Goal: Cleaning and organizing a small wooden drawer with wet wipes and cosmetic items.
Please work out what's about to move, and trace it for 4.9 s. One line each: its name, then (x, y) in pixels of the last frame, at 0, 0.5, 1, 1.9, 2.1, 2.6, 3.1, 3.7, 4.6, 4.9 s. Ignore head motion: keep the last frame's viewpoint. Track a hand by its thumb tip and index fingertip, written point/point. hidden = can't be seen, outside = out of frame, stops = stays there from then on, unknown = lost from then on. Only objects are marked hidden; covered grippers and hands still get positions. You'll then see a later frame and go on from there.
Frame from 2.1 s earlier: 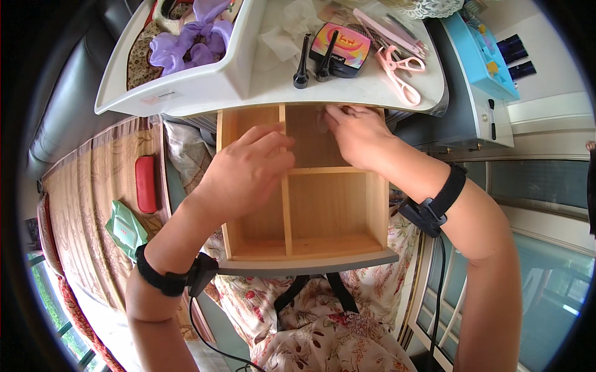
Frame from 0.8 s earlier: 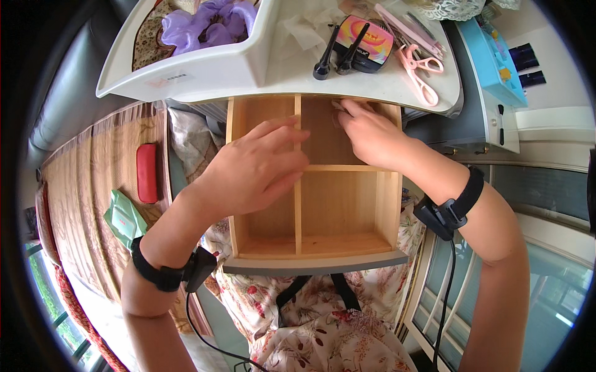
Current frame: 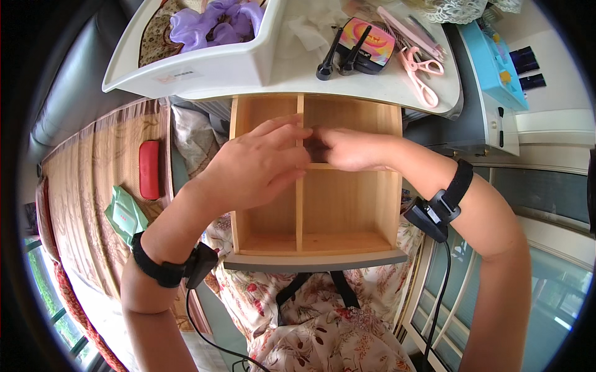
white wet wipe: (316, 147) (332, 144) (326, 137) (365, 111) (362, 125) (358, 103) (363, 114) (321, 143) (326, 112) (356, 132)
right hand: (312, 153)/(308, 144) (345, 155)/(337, 154) (341, 140)/(330, 134) (372, 126)/(368, 119) (381, 142)/(377, 141) (373, 127)/(370, 120) (381, 137)/(373, 130) (328, 146)/(323, 140) (334, 126)/(339, 124) (361, 129)/(356, 124)

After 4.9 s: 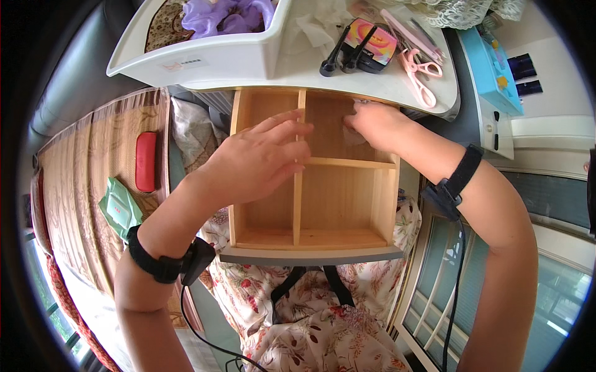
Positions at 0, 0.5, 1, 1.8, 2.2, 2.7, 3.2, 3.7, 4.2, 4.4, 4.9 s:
white wet wipe: (353, 130) (313, 141) (319, 103) (348, 143) (366, 148) (350, 139) (383, 164) (317, 180) (310, 173) stops
left hand: (297, 166)/(301, 155) (296, 165)/(300, 156) (300, 163)/(304, 151) (295, 163)/(295, 149) (293, 160)/(294, 148) (277, 208)/(289, 181) (265, 213)/(272, 191) (293, 207)/(308, 164) (292, 207)/(321, 158) (295, 208)/(325, 158) (296, 210)/(324, 160)
right hand: (357, 128)/(353, 122) (315, 150)/(312, 147) (313, 113)/(315, 100) (358, 152)/(337, 150) (382, 145)/(375, 145) (361, 140)/(357, 139) (396, 171)/(386, 165) (332, 214)/(316, 183) (341, 194)/(341, 187) (318, 183)/(316, 178) (327, 202)/(307, 174)

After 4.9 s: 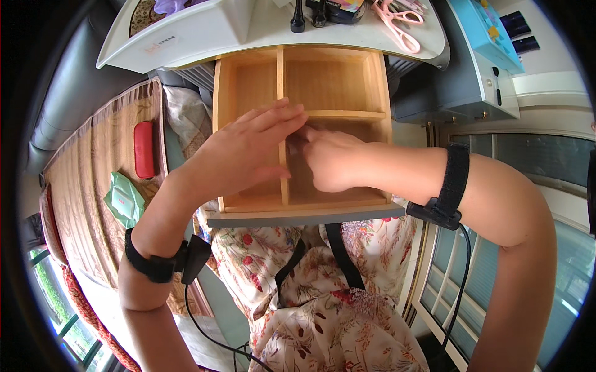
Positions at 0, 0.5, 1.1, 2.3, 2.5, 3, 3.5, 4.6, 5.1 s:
white wet wipe: (298, 139) (297, 166) (297, 176) (308, 192) (306, 196) (326, 189) (345, 181) (346, 177) (337, 168)
right hand: (320, 165)/(297, 140) (328, 186)/(318, 183) (320, 197)/(316, 194) (304, 190)/(295, 190) (317, 198)/(306, 199) (366, 184)/(361, 183) (356, 186)/(359, 187) (353, 175)/(352, 178) (351, 168)/(345, 170)

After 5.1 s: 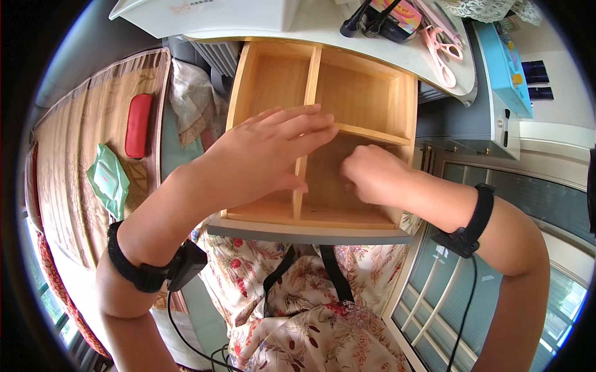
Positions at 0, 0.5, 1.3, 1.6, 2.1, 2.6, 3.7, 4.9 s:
white wet wipe: (347, 182) (347, 187) (346, 195) (338, 193) hidden hidden (358, 178) (334, 201)
right hand: (361, 185)/(355, 185) (345, 196)/(347, 199) (343, 188)/(345, 191) (342, 185)/(345, 183) (343, 195)/(339, 193) (359, 185)/(355, 184) (356, 180)/(358, 175) (347, 199)/(349, 201)

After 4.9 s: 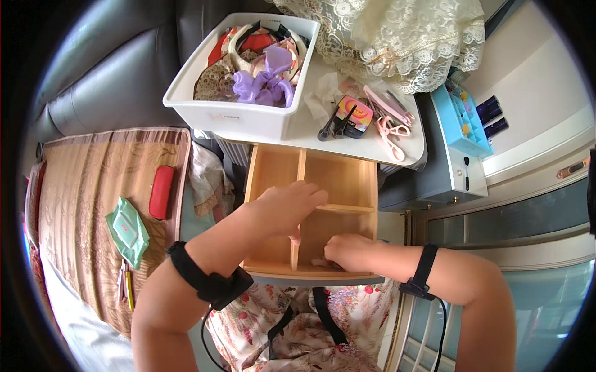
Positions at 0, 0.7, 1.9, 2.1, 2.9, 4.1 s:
white wet wipe: (322, 262) (316, 220) (343, 255) (354, 233) hidden (353, 230)
right hand: (333, 260)/(335, 261) (321, 239)/(316, 233) (350, 252)/(342, 249) (360, 230)/(349, 228) (354, 236)/(355, 237) (363, 228)/(355, 230)

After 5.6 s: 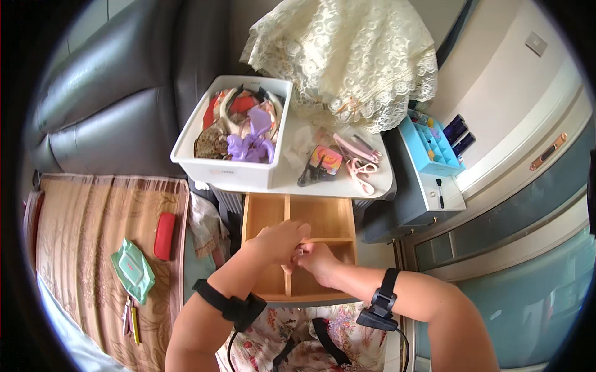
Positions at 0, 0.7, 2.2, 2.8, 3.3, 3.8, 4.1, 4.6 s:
white wet wipe: (301, 251) hidden (348, 285) (263, 274) (329, 281) (236, 284) (312, 286) (345, 253)
wooden drawer with gray front: (300, 246) (300, 246) (300, 246) (300, 246) (300, 246) (300, 246) (298, 244) (297, 219)
left hand: (288, 271)/(303, 239) (283, 269)/(299, 236) (261, 286)/(265, 268) (232, 269)/(233, 246) (227, 283)/(229, 264) (224, 286)/(225, 262) (233, 298)/(238, 289) (235, 250)/(231, 237)
right hand: (293, 256)/(286, 253) (329, 263)/(329, 261) (353, 285)/(343, 281) (267, 301)/(258, 294) (324, 302)/(316, 295) (242, 308)/(238, 300) (306, 309)/(304, 303) (337, 267)/(340, 261)

